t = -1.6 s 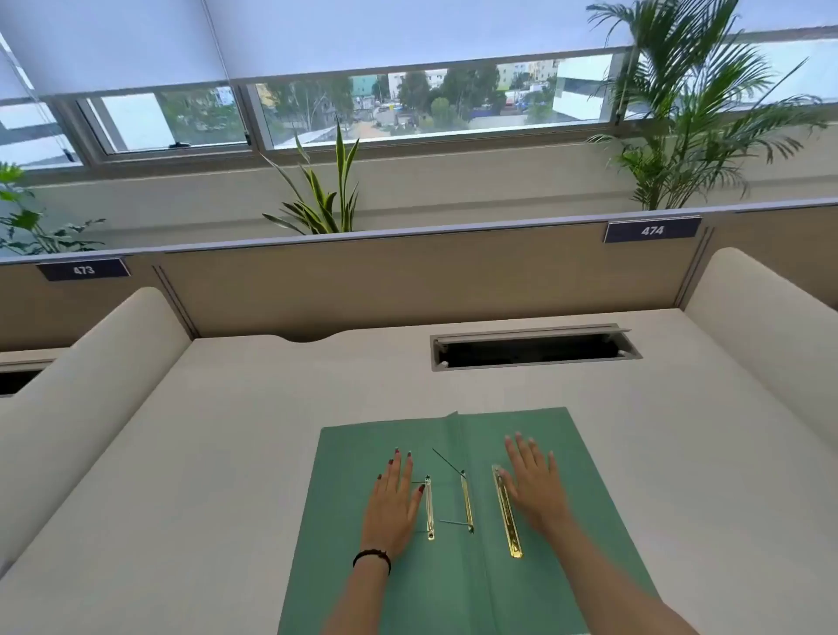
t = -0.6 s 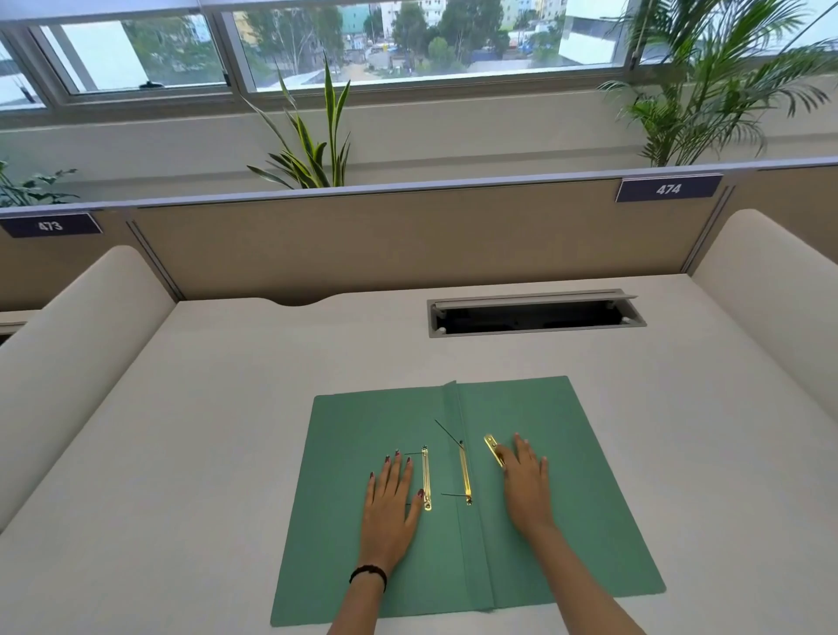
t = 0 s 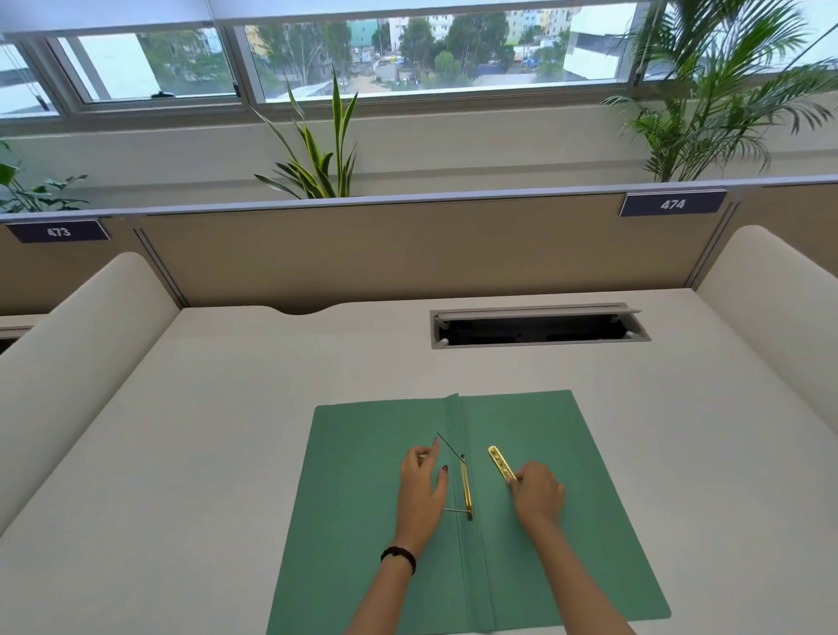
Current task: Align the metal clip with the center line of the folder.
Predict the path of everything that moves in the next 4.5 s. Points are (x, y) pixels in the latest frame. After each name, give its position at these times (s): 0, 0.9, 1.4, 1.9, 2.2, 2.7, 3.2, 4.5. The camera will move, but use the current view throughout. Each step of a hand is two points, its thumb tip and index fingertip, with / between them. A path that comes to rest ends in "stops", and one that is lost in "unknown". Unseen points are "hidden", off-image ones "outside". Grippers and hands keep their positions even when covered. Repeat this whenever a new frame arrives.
gold metal clip bar: (509, 479) (458, 463) (456, 459) (455, 460) (458, 467) (455, 472) (452, 474) (453, 485)
left hand: (444, 465)/(437, 433) (454, 459)/(452, 430) (450, 457)/(443, 428) (445, 455)/(446, 434) (434, 477)/(448, 456) (450, 509)/(460, 514) (462, 511)/(470, 524) (433, 476)/(446, 477)
right hand: (511, 479)/(518, 480) (456, 445)/(454, 450) (452, 438)/(453, 446) (451, 441)/(453, 447) (453, 448)/(458, 456) (450, 458)/(453, 462) (453, 459)/(454, 465) (456, 474)/(457, 475)

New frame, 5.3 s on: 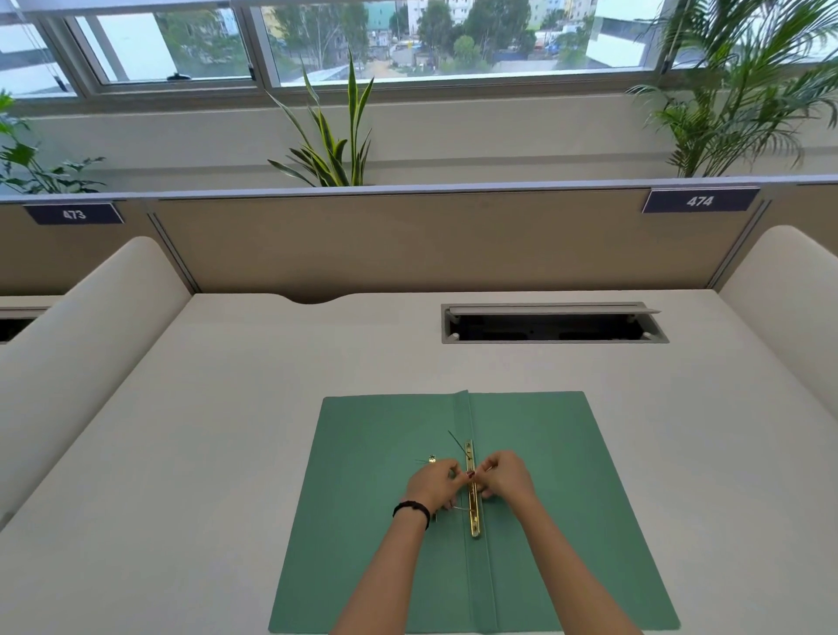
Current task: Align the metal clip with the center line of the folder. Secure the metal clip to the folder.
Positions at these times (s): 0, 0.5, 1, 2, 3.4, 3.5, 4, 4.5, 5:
left hand: (469, 472)/(463, 484) (475, 478)/(460, 485) (483, 482)/(460, 486) (483, 481)/(458, 482) (483, 480)/(457, 481) (483, 479)/(457, 482) (481, 494)/(461, 486) (476, 495)/(471, 498) (485, 505)/(467, 513)
right hand: (474, 474)/(478, 479) (481, 452)/(469, 445) (478, 453)/(473, 455) (477, 450)/(480, 453) (470, 444)/(480, 443) (468, 442)/(479, 441) (482, 456)/(476, 457) (479, 519)/(475, 515) (484, 534)/(477, 526)

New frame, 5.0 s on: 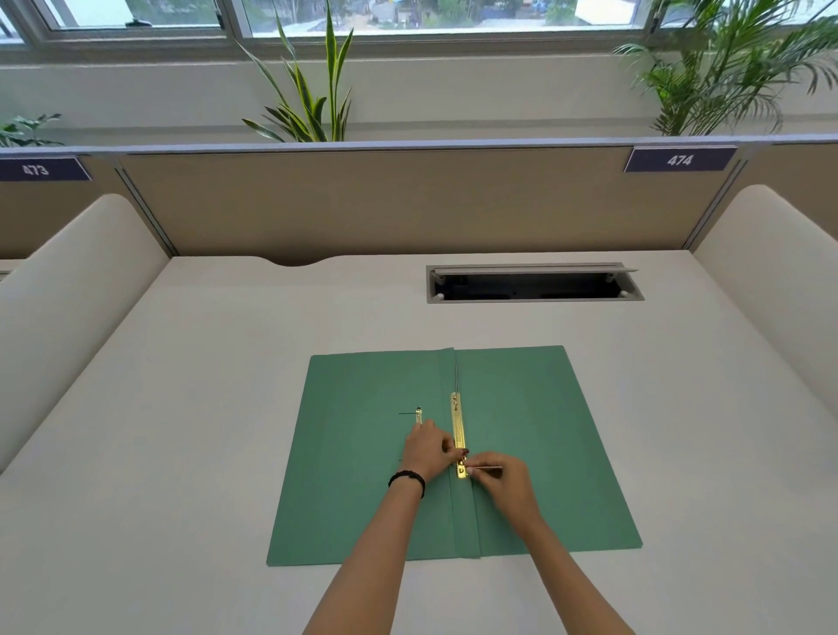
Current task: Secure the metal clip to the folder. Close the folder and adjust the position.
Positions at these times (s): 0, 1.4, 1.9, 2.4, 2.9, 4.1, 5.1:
green paper folder: (456, 448) (456, 448) (456, 448) (456, 448) (456, 448) (456, 444) (530, 429)
left hand: (468, 449)/(451, 456) (466, 455)/(452, 456) (458, 447)/(453, 448) (294, 482)/(276, 476) (290, 465)/(284, 463) (357, 374)/(374, 367) (452, 422)/(456, 414)
right hand: (467, 474)/(461, 466) (469, 489)/(463, 477) (475, 485)/(461, 478) (474, 481)/(461, 476) (476, 480)/(462, 478) (480, 389)/(473, 374) (573, 383)/(561, 348)

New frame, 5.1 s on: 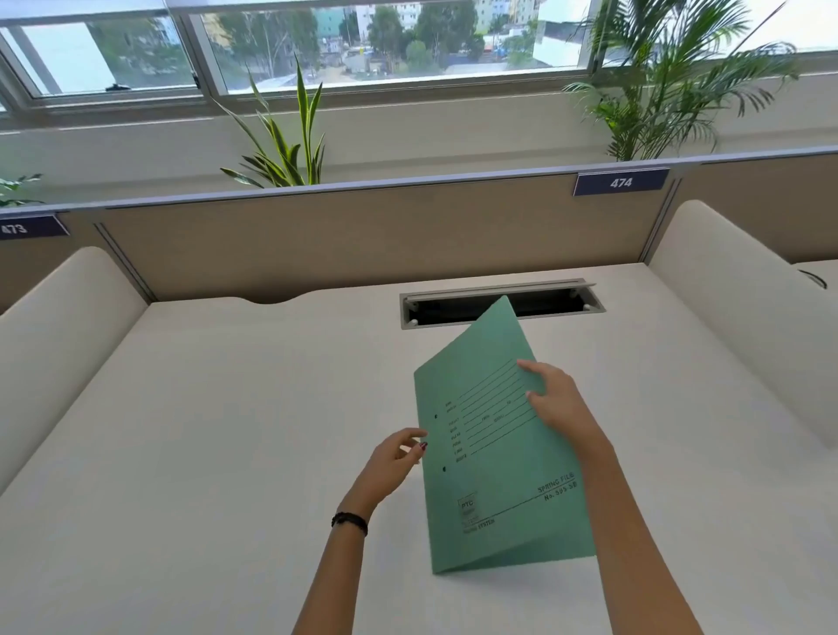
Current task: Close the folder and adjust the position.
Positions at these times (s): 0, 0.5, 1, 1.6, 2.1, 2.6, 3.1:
green paper folder: (504, 443) (456, 460) (454, 459) (450, 426) (409, 375) (346, 349) (345, 343)
left hand: (423, 441)/(428, 432) (368, 489)/(360, 478) (374, 498)/(364, 513) (366, 473)/(372, 455) (330, 434)/(336, 422) (290, 403)/(296, 398) (286, 402)/(288, 395)
right hand: (533, 393)/(521, 360) (507, 450)/(506, 428) (508, 472)/(508, 451) (508, 437)/(525, 421) (470, 398)/(471, 395) (418, 380)/(418, 381) (413, 386)/(403, 385)

